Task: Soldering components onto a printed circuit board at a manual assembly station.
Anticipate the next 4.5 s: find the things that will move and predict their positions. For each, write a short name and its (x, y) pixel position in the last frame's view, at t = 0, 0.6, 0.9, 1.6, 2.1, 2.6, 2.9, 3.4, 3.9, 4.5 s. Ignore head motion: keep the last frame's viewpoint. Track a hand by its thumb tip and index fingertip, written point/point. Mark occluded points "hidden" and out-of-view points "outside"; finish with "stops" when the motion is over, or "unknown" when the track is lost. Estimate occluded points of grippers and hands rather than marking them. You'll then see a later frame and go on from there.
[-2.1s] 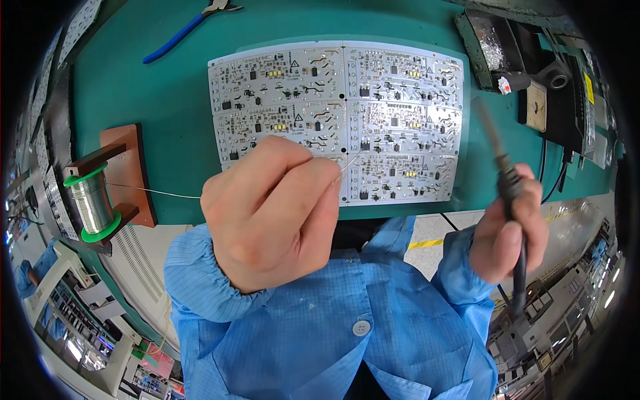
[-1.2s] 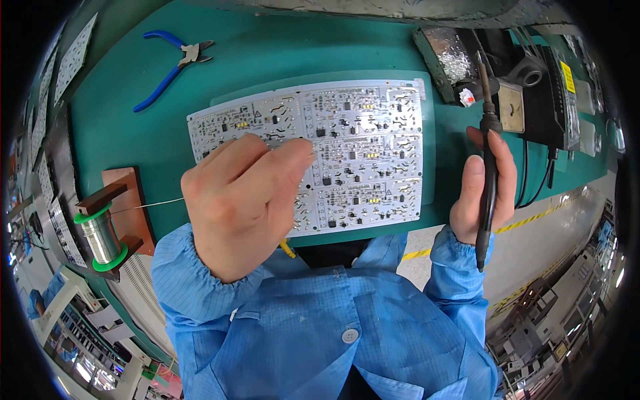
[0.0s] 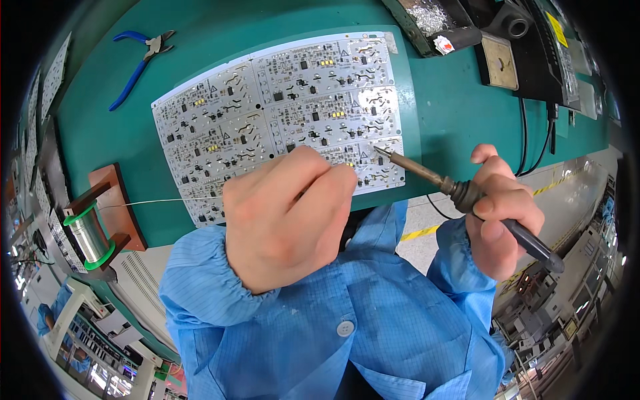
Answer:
soldering iron with black handle: (468, 196) (471, 169) (503, 119) (490, 102) (501, 144) (490, 150) (485, 158) (489, 159) (493, 155) (509, 140)
thin solder wire: (180, 199) (167, 213) (143, 129) (125, 258) (139, 157) (131, 162) (128, 172) (112, 218) (109, 233) (112, 187)
white printed circuit board panel: (272, 125) (272, 125) (272, 125) (268, 132) (280, 236) (281, 243) (284, 255) (295, 279) (314, 284) (326, 251)
left hand: (329, 186)/(343, 178) (308, 187)/(322, 176) (139, 163)/(144, 138) (201, 192)/(143, 174) (131, 235)/(122, 204) (145, 251)/(121, 242) (156, 269)/(133, 264) (189, 323)/(146, 324) (199, 374)/(163, 346) (209, 231)/(139, 224)
right hand: (486, 237)/(483, 208) (505, 199)/(490, 173) (526, 164)/(518, 120) (427, 138)/(491, 96) (452, 229)/(510, 137) (460, 237)/(495, 143) (459, 255)/(489, 152) (476, 250)/(496, 152) (494, 240)/(498, 148) (508, 224)/(513, 137)

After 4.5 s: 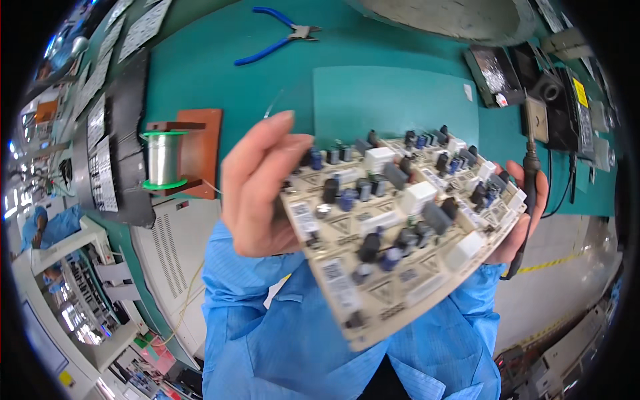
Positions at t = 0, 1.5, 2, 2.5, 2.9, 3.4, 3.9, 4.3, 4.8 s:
soldering iron with black handle: (531, 168) (533, 164) (532, 164) (533, 164) (530, 164) (548, 189) (534, 182) (474, 120) (447, 100)
thin solder wire: (272, 105) (215, 206) (210, 203) (210, 202) (212, 203) (226, 200) (216, 193) (238, 165) (249, 166)
white printed circuit board panel: (410, 215) (421, 201) (407, 190) (399, 182) (394, 178) (413, 149) (406, 154) stops
left hand: (333, 174)/(292, 139) (344, 168)/(313, 148) (332, 168)/(294, 140) (328, 169)/(293, 138) (321, 165)/(284, 137) (356, 161)/(320, 149) (279, 123)/(273, 113) (339, 128)/(338, 117) (349, 129)/(339, 128)
right hand: (528, 221)/(535, 171) (528, 204)/(539, 162) (522, 207)/(539, 161) (517, 207)/(538, 162) (514, 207)/(537, 160) (510, 205)/(551, 192) (527, 232)/(545, 188) (499, 138)/(491, 114) (474, 103)/(456, 89)

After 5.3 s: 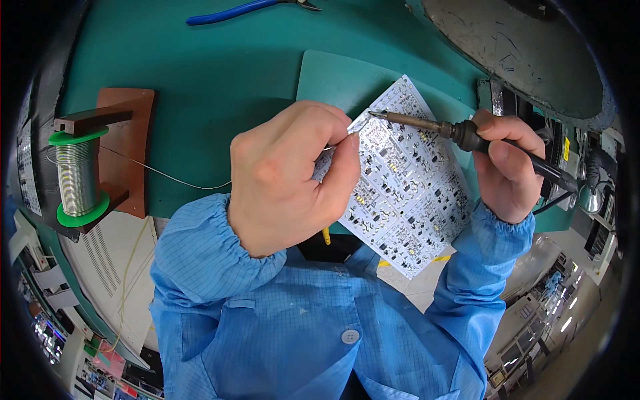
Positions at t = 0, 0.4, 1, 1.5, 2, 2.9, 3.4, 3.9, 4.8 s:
soldering iron with black handle: (468, 136) (469, 135) (447, 187) (445, 186) (481, 181) (461, 222) (451, 216) (487, 225) (449, 220)
thin solder wire: (200, 186) (205, 186) (204, 187) (203, 187) (164, 178) stops
left hand: (344, 138)/(337, 141) (343, 134)/(341, 137) (343, 139)/(336, 142) (340, 137)/(338, 140) (356, 141)/(354, 115) (383, 147)/(379, 124) unknown
right hand: (502, 152)/(480, 126) (502, 153)/(481, 126) (457, 214)/(460, 191) (461, 211)/(461, 187) (441, 203)/(481, 180) (449, 262)/(460, 241) (435, 252)/(448, 238) (465, 261)/(479, 241) (451, 259)/(459, 226)

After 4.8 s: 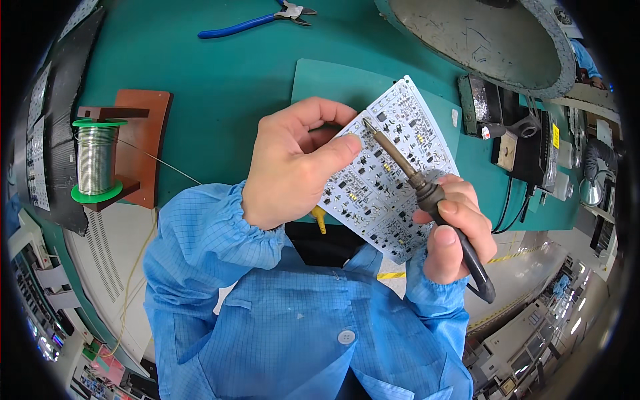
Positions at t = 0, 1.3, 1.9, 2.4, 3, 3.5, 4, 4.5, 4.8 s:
soldering iron with black handle: (431, 197) (493, 193) (484, 193) (469, 184) (473, 188) (470, 201) (480, 186) (461, 200) (466, 188)
thin solder wire: (175, 169) (175, 169) (175, 169) (175, 169) (175, 169) (175, 169) (175, 169) (175, 169) (154, 162)
white printed circuit board panel: (393, 174) (409, 179) outside outside outside stops
white printed circuit board panel: (39, 165) (39, 165) (39, 165) (39, 165) (39, 165) (56, 145) (31, 143) (386, 146) (381, 135)
left hand: (357, 139)/(358, 123) (358, 177)/(378, 142) unknown
right hand: (436, 234)/(442, 203) (465, 225)/(496, 191) (461, 225)/(484, 192) (441, 204)/(469, 184) (461, 191)/(481, 173) (460, 193)/(481, 178) (455, 196)/(483, 181) (408, 219)/(456, 207) (420, 201)/(460, 190)

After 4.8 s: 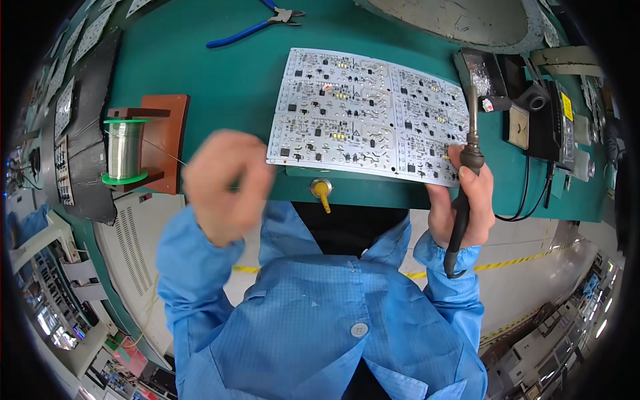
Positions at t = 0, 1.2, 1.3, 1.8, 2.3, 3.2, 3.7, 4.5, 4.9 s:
soldering iron with black handle: (471, 162) (439, 141) (446, 141) (475, 161) (533, 204) (467, 150) (422, 96) (413, 90) (417, 89)
thin solder wire: (170, 155) (198, 166) (187, 156) (183, 149) (188, 158) (196, 173) (197, 146) (202, 144) (201, 141)
white printed circuit board panel: (380, 118) (378, 123) (381, 124) (385, 130) stops
small red and white sticker: (327, 88) (327, 88) (329, 109) hidden hidden hidden hidden hidden hidden
left hand: (268, 164)/(269, 147) (301, 146)/(305, 134) (312, 130)/(314, 117) (317, 109)/(317, 103) (479, 98)/(483, 93) (298, 186)/(301, 168) (315, 127)/(307, 117) stops
right hand: (425, 181)/(463, 164) (478, 224)/(452, 151) (484, 213)/(456, 150) (503, 225)/(482, 171) (537, 253)/(540, 211) (492, 175)/(484, 148) (449, 97)/(434, 85) (446, 84)/(421, 75) (448, 84)/(423, 72)

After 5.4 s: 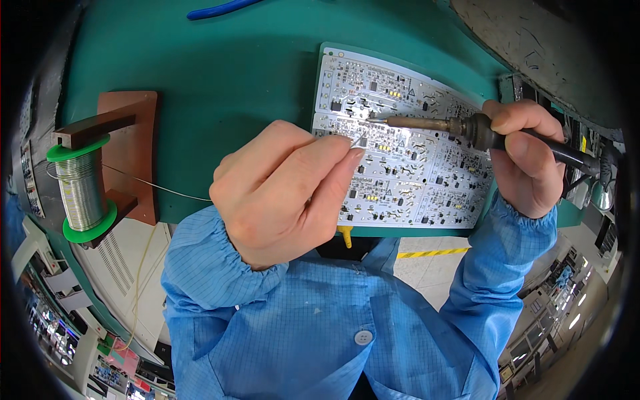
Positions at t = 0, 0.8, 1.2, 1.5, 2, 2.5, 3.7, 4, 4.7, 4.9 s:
soldering iron with black handle: (480, 131) (532, 192) (484, 158) (482, 142) (481, 137) (524, 176) (517, 218) (509, 204) (499, 206) (502, 204)
thin solder wire: (188, 196) (190, 193) (193, 191) (194, 191) (183, 190) (167, 199) (234, 231) stops
white printed circuit board panel: (415, 146) (415, 146) (415, 146) (415, 146) (415, 146) (415, 146) outside hidden outside outside
left hand: (338, 153)/(343, 139) (335, 159)/(344, 144) (335, 151)/(348, 142) (341, 157)/(351, 145) (336, 160)/(342, 145) (290, 131)/(293, 107) unknown
right hand: (517, 145)/(492, 116) (529, 222)/(536, 194) (525, 198)/(505, 164) (527, 173)/(497, 141) (526, 162)/(496, 134) (546, 227)/(535, 193) (474, 231)/(523, 227) (471, 216)/(512, 210) (462, 221)/(504, 213) (465, 219)/(505, 213)

